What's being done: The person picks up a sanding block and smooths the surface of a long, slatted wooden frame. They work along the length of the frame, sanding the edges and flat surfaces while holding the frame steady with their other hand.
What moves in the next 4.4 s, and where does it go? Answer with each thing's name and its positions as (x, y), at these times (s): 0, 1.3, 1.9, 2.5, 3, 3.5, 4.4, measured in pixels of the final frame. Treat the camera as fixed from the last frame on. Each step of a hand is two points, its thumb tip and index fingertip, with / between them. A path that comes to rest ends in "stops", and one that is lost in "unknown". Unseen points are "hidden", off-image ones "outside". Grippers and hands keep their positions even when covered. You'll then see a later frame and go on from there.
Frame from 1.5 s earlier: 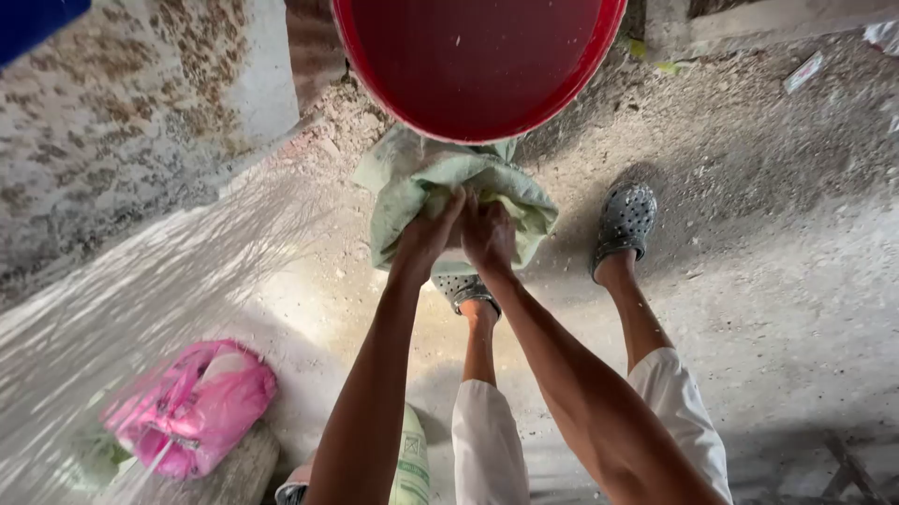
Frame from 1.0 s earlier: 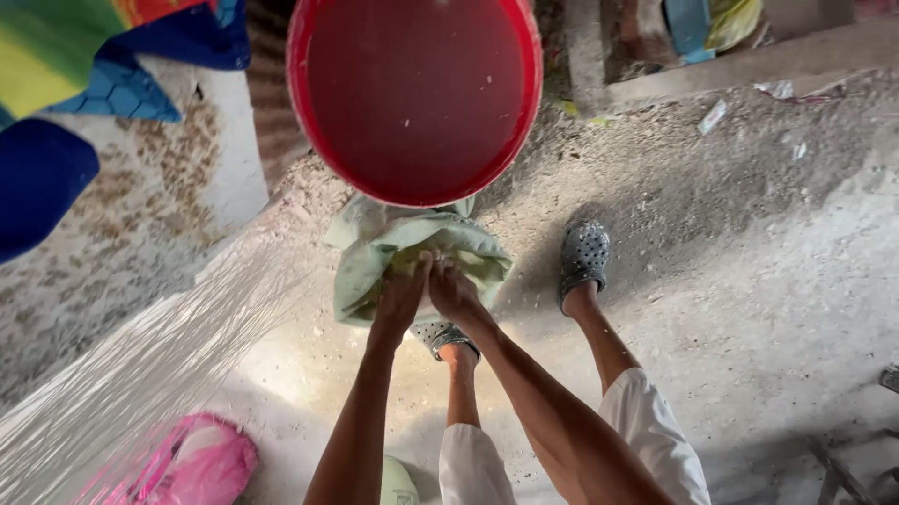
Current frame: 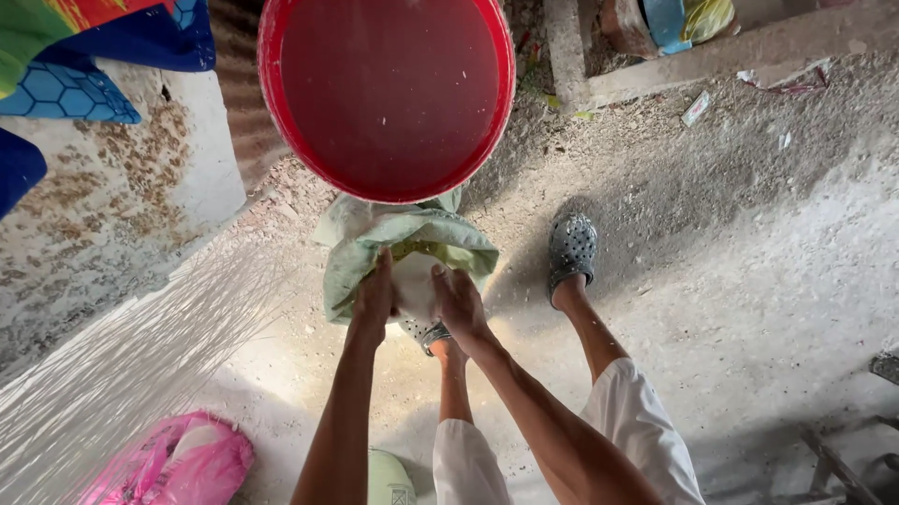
white plastic scoop: (416, 283) (670, 35) outside outside hidden hidden hidden
left hand: (380, 253)/(386, 272) (416, 311)/(423, 311) (445, 480)/(444, 429) unknown
right hand: (438, 268)/(437, 286) (658, 156)/(641, 147) outside/(819, 470) outside unknown

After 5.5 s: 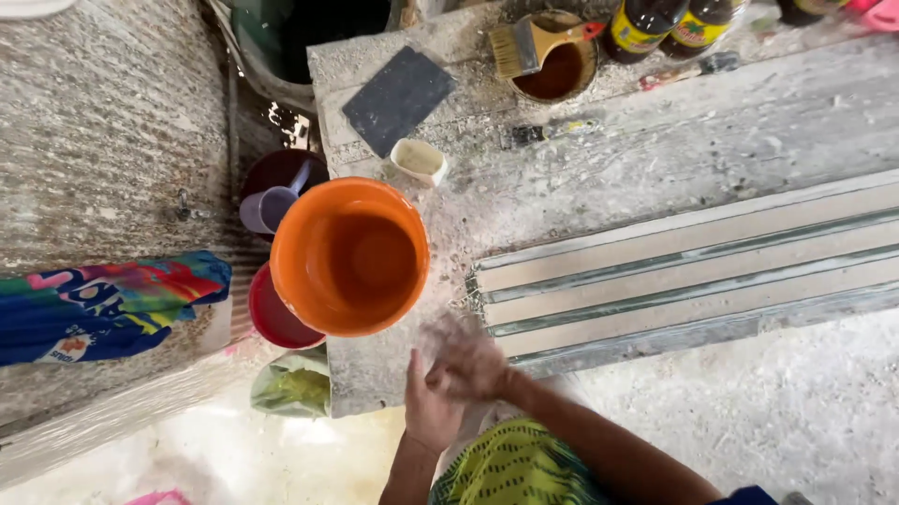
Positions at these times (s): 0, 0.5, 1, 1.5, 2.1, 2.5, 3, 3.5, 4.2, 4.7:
putty knife with yellowish handle: (551, 132) (551, 132) (551, 132) (551, 132) (540, 238) (400, 396) (381, 416) (386, 419) (390, 417) (419, 387)
putty knife with red handle: (688, 72) (688, 72) (688, 72) (692, 60) (605, 212) (427, 382) (408, 377) (417, 388) (414, 408) (418, 384)
left hand: (435, 355)/(462, 341) (518, 339)/(507, 322) (587, 323)/(538, 280) (601, 187)/(572, 170) (559, 272)/(535, 245) (415, 418)/(396, 407) (387, 447)/(377, 427) (394, 447)/(383, 428) (401, 444)/(387, 429) (439, 405)/(437, 403)
right hand: (439, 395)/(422, 348) (569, 217)/(574, 197) (567, 138)/(562, 121) (645, 79)/(653, 65) (629, 234)/(623, 244) (459, 392)/(443, 370) (425, 381)/(426, 380) (434, 395)/(413, 384) (435, 417)/(432, 411) (435, 395)/(422, 380)

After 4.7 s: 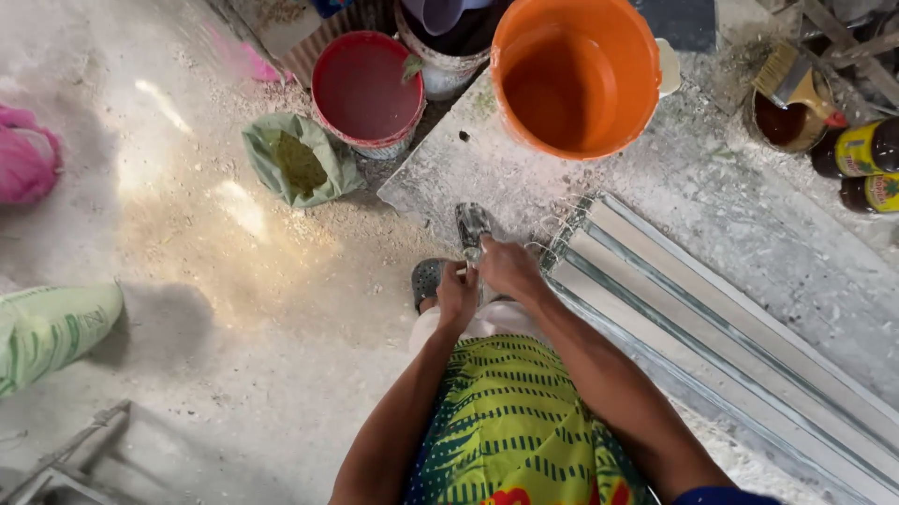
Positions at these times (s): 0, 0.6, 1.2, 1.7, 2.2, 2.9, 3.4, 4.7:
putty knife with red handle: (482, 233) (478, 222) (474, 217) (484, 259) (484, 232) (498, 198) (473, 213) (462, 214)
left hand: (473, 266)/(464, 264) (476, 261)/(467, 265) (474, 264)/(469, 264) (474, 262)/(464, 264) (475, 261)/(467, 263) (487, 257)/(475, 261) (476, 259)/(482, 272) (487, 270)/(484, 275)
right hand: (485, 255)/(485, 233) (480, 247)/(484, 233) (475, 248)/(479, 227) (492, 286)/(494, 267) (488, 256)/(494, 239) (500, 220)/(500, 202) (478, 236)/(479, 218) (467, 239)/(467, 220)

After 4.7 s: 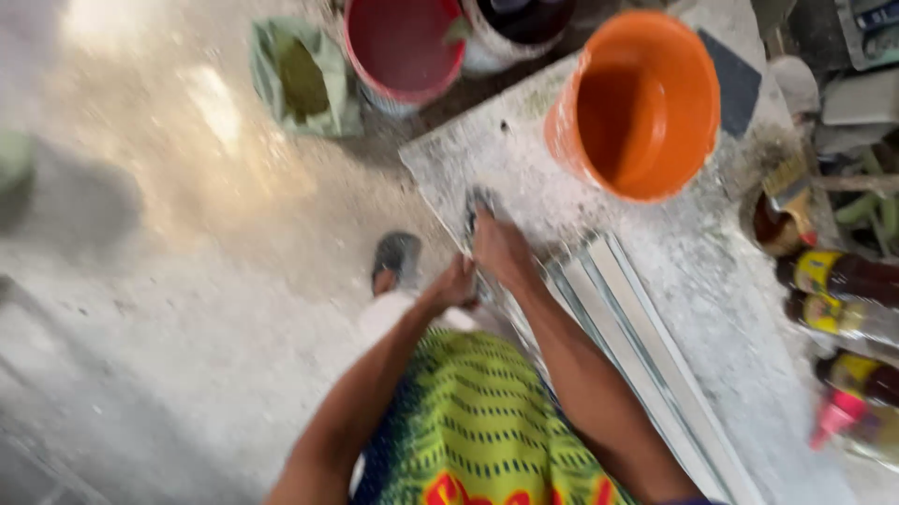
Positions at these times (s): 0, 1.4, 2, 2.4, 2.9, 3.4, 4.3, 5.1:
putty knife with yellowish handle: (471, 231) (473, 225) (476, 214) (475, 218) (475, 210) (479, 212) stops
putty knife with red handle: (483, 205) (489, 234) (495, 241) (495, 248) (499, 232) (487, 229) stops
left hand: (477, 266)/(470, 270) (472, 252)/(472, 261) (462, 203)/(438, 201) (468, 202)/(446, 161) (471, 199)/(446, 162) (469, 195)/(441, 158) (464, 204)/(432, 171) (467, 198)/(432, 170)
right hand: (475, 230)/(479, 211) (484, 251)/(489, 233) (496, 264)/(498, 238) (490, 268)/(488, 242) (498, 233)/(489, 254) (478, 245)/(483, 225) (483, 235)/(487, 208) (483, 244)/(483, 228)

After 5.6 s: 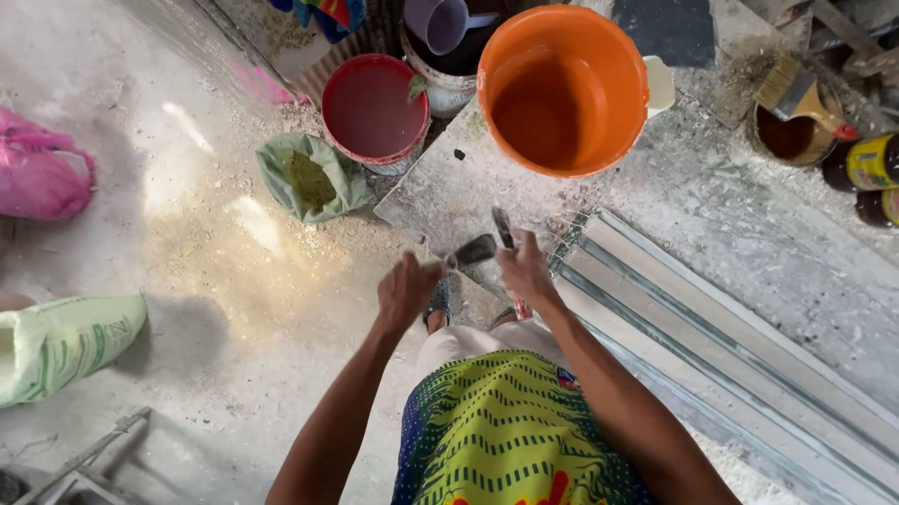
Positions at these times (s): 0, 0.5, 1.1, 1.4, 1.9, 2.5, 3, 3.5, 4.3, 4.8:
putty knife with yellowish handle: (461, 257) (460, 285) (601, 256) (727, 241) (832, 209) hidden hidden hidden hidden hidden
putty knife with red handle: (508, 245) (497, 265) (684, 269) (764, 341) (734, 470) (659, 392) (589, 346) (593, 357) (611, 359) (626, 335)
left hand: (441, 266)/(412, 268) (454, 302)/(433, 321) (583, 283)/(567, 271) (702, 255)/(711, 235) (790, 207)/(821, 205) (584, 286)/(595, 250) (532, 288)/(519, 285) (534, 278)/(534, 272) (559, 249)/(553, 245) (583, 230)/(574, 209)
right hand: (501, 251)/(513, 231) (501, 300)/(499, 291) (669, 292)/(673, 269) (758, 353)/(744, 342) (728, 470)/(716, 463) (659, 414)/(660, 396) (580, 366)/(590, 342) (585, 377)/(591, 354) (605, 374)/(618, 354) (622, 353)/(628, 332)

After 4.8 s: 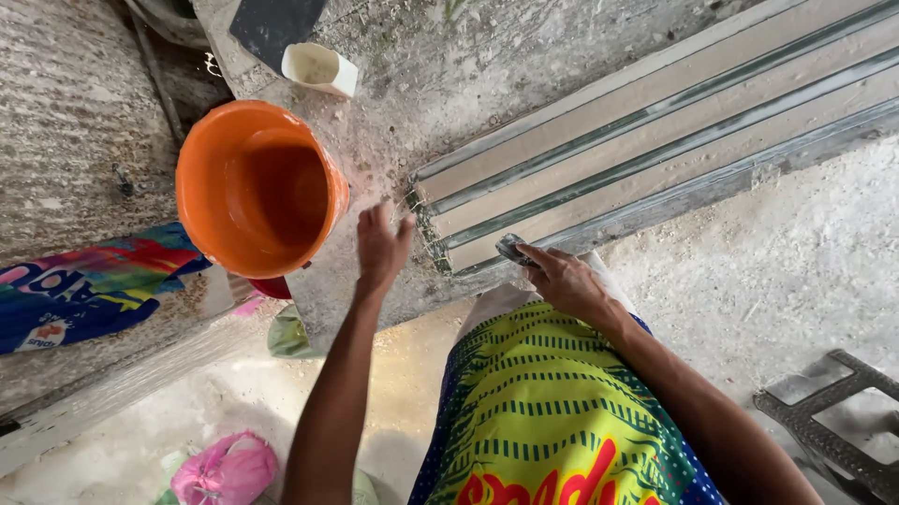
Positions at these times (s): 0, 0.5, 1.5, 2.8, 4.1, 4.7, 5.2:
putty knife with red handle: (517, 251) (521, 236) (530, 222) (532, 264) (605, 243) (796, 151) outside
left hand: (410, 215)/(390, 208) (408, 231)/(406, 221) (401, 222)/(394, 222) (395, 220)/(394, 235) (535, 233)/(519, 233) (691, 108)/(670, 79) (815, 56)/(768, 15)
right hand: (526, 272)/(520, 243) (532, 257)/(526, 227) (540, 240)/(534, 211) (542, 285)/(538, 255) (610, 261)/(598, 235) (789, 177)/(797, 155) outside

